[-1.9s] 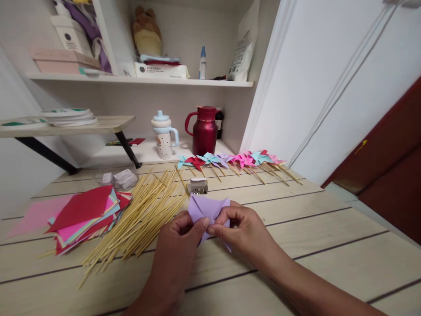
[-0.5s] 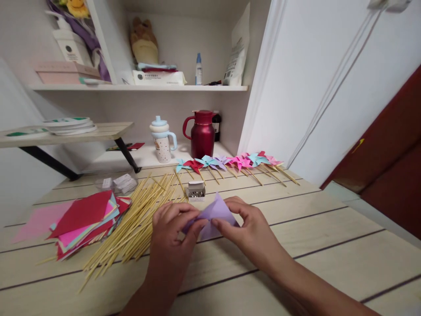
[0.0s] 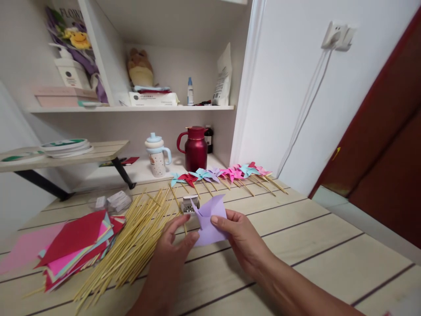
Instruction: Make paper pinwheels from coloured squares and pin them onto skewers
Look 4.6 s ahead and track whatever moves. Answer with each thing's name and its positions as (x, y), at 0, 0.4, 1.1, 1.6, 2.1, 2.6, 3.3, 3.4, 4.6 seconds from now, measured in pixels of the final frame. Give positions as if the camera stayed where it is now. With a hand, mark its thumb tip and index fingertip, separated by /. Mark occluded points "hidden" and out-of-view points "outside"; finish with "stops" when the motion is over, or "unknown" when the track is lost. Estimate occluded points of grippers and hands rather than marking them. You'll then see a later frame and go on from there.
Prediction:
purple paper pinwheel: (209, 221) (201, 232) (199, 239) (188, 237) (189, 238) (191, 239) (189, 241) stops
left hand: (194, 228)/(188, 217) (202, 234)/(200, 222) (199, 233)/(200, 229) (185, 229)/(192, 229) (186, 230)/(191, 227) (189, 233)/(193, 234) (192, 235)/(197, 235) (193, 236)/(198, 238) (196, 239)/(200, 247)
right hand: (212, 219)/(207, 218) (203, 230)/(200, 229) (204, 225)/(202, 223) (218, 211)/(213, 202) (203, 233)/(196, 223) (202, 238)/(199, 233) (196, 256)/(199, 253) (195, 253)/(201, 252) (198, 247)/(212, 250)

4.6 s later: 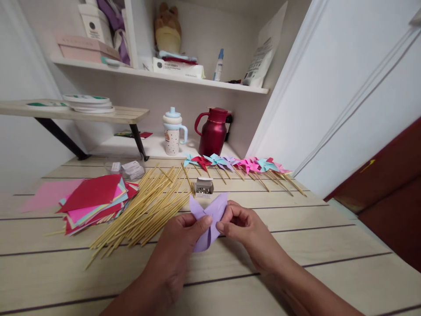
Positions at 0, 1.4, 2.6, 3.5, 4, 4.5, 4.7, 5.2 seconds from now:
purple paper pinwheel: (208, 220) (216, 219) (218, 218) (228, 210) (220, 210) (215, 215) (214, 215) (198, 208)
left hand: (216, 217)/(217, 226) (218, 219)/(216, 219) (209, 219)/(213, 222) (208, 206)/(194, 182) (225, 223)/(217, 209) (219, 215)/(217, 214) (217, 214)/(216, 215) (198, 204)/(196, 204)
right hand: (216, 225)/(229, 231) (222, 214)/(218, 215) (227, 217)/(223, 202) (232, 208)/(230, 212) (228, 211)/(228, 215) (221, 216)/(222, 221) (221, 213)/(221, 215) (229, 215)/(224, 198)

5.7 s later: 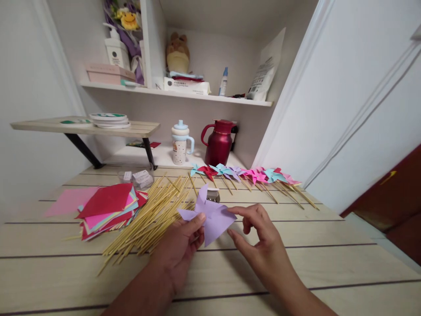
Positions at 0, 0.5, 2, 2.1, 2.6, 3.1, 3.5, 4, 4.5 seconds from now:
purple paper pinwheel: (208, 217) (210, 220) (208, 221) (210, 222) (211, 223) (210, 221) (211, 223) (213, 224) (213, 226)
left hand: (204, 217)/(202, 218) (210, 218)/(206, 225) (213, 219)/(208, 230) (215, 220)/(211, 229) (217, 221)/(214, 229) (215, 220)/(209, 235) (218, 222)/(215, 231) (217, 223)/(215, 236) (218, 225)/(211, 242)
right hand: (236, 229)/(228, 211) (232, 228)/(226, 218) (223, 237)/(216, 234) (222, 237)/(217, 232) (220, 239)/(215, 234) (226, 232)/(213, 229) (224, 235)/(211, 233) (221, 236)/(218, 241) (222, 229)/(228, 236)

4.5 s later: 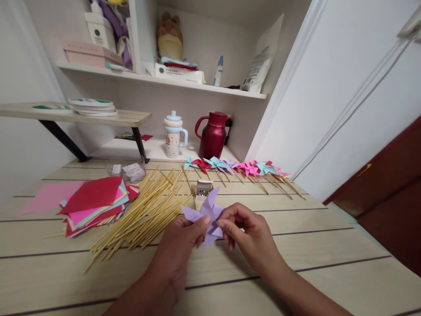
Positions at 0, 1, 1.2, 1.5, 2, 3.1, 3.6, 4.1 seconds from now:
purple paper pinwheel: (207, 218) (206, 216) (207, 217) (208, 218) (207, 216) (208, 217) (202, 209) (204, 213)
left hand: (212, 216)/(204, 233) (211, 216)/(207, 224) (212, 216)/(209, 226) (215, 217)/(208, 236) (213, 216)/(211, 229) (214, 218)/(210, 232) (207, 210)/(204, 212) (212, 213)/(207, 219)
right hand: (216, 220)/(221, 226) (219, 225)/(217, 229) (219, 222)/(217, 228) (218, 224)/(220, 230) (218, 227)/(216, 229) (220, 222)/(225, 226) (214, 224)/(224, 223) (221, 220)/(216, 217)

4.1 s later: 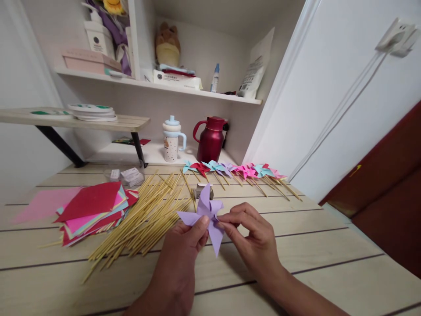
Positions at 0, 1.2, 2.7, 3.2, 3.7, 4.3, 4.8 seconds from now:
purple paper pinwheel: (205, 217) (207, 214) (210, 224) (209, 225) (210, 227) stops
left hand: (213, 217)/(209, 223) (209, 216)/(208, 226) (216, 219)/(210, 234) (212, 221)/(211, 229) (213, 223)/(210, 233) (211, 221)/(207, 235) (212, 221)/(207, 235)
right hand: (222, 223)/(218, 220) (218, 225)/(218, 228) (226, 214)/(222, 211) (227, 218)/(217, 218) (227, 218)/(220, 221) (231, 219)/(220, 226) (227, 221)/(220, 227)

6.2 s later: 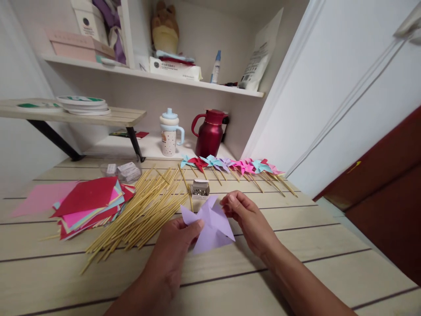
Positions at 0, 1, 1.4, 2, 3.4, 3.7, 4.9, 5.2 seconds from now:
purple paper pinwheel: (208, 224) (209, 227) (209, 228) (208, 227) (205, 223) (195, 214) (200, 219) (199, 220)
left hand: (209, 221)/(208, 224) (210, 224)/(210, 225) (210, 225)/(210, 226) (210, 225)/(211, 223) (206, 219)/(206, 219) (197, 211)/(197, 212) (206, 216)/(206, 218) (206, 218)/(207, 217)
right hand: (231, 195)/(224, 205) (213, 222)/(219, 223) (211, 221)/(221, 227) (210, 218)/(222, 227) (219, 208)/(217, 214) (226, 210)/(225, 201) (211, 226)/(212, 228) (211, 224)/(213, 227)

